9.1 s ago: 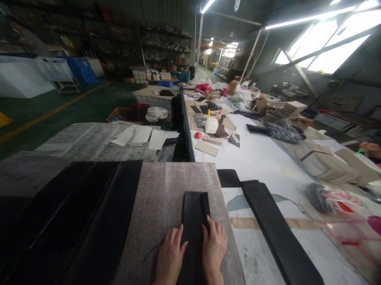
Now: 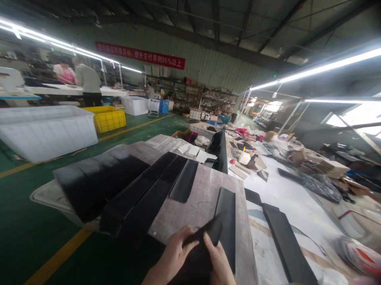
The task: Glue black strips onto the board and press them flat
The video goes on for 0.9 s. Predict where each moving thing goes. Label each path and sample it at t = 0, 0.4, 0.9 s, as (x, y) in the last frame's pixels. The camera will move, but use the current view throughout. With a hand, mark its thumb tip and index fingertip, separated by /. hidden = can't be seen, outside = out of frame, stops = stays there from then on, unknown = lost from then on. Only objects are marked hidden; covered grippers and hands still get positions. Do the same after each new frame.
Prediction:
black strip: (199, 255) (194, 246) (187, 257)
right hand: (202, 237)/(199, 229) (201, 234)/(197, 231) (197, 241)/(198, 242)

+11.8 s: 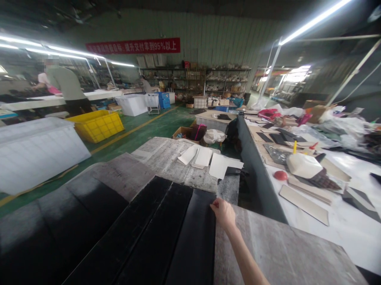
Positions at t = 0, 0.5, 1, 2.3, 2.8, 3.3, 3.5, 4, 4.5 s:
right hand: (214, 206)/(213, 207) (214, 206)/(213, 207) (214, 206)/(214, 208) (210, 214)/(213, 201) (210, 216)/(211, 203) (211, 216)/(211, 203) (211, 217)/(211, 204) (212, 216)/(211, 204) (216, 218)/(211, 207)

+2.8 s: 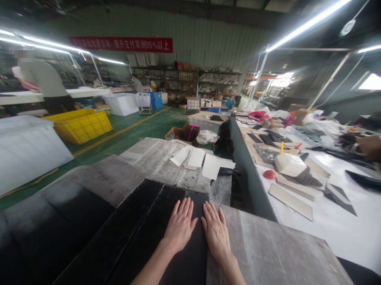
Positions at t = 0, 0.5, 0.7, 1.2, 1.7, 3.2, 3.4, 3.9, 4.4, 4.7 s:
black strip: (193, 245) (192, 246) (192, 246) (192, 247) (192, 246) (191, 256) (191, 256) stops
left hand: (197, 218)/(194, 202) (198, 224)/(197, 207) (200, 228)/(198, 209) (200, 231)/(199, 211) (200, 232)/(199, 211) (199, 235)/(201, 217) (199, 237)/(200, 218) (203, 245)/(203, 224) (202, 249)/(203, 226) (202, 249)/(202, 226)
right hand: (203, 218)/(204, 204) (204, 218)/(204, 205) (204, 218)/(204, 205) (205, 218)/(204, 206) (209, 220)/(204, 208) (214, 223)/(203, 213) (215, 223)/(203, 212) (215, 223)/(203, 213) (215, 222)/(204, 213) (212, 225)/(201, 218)

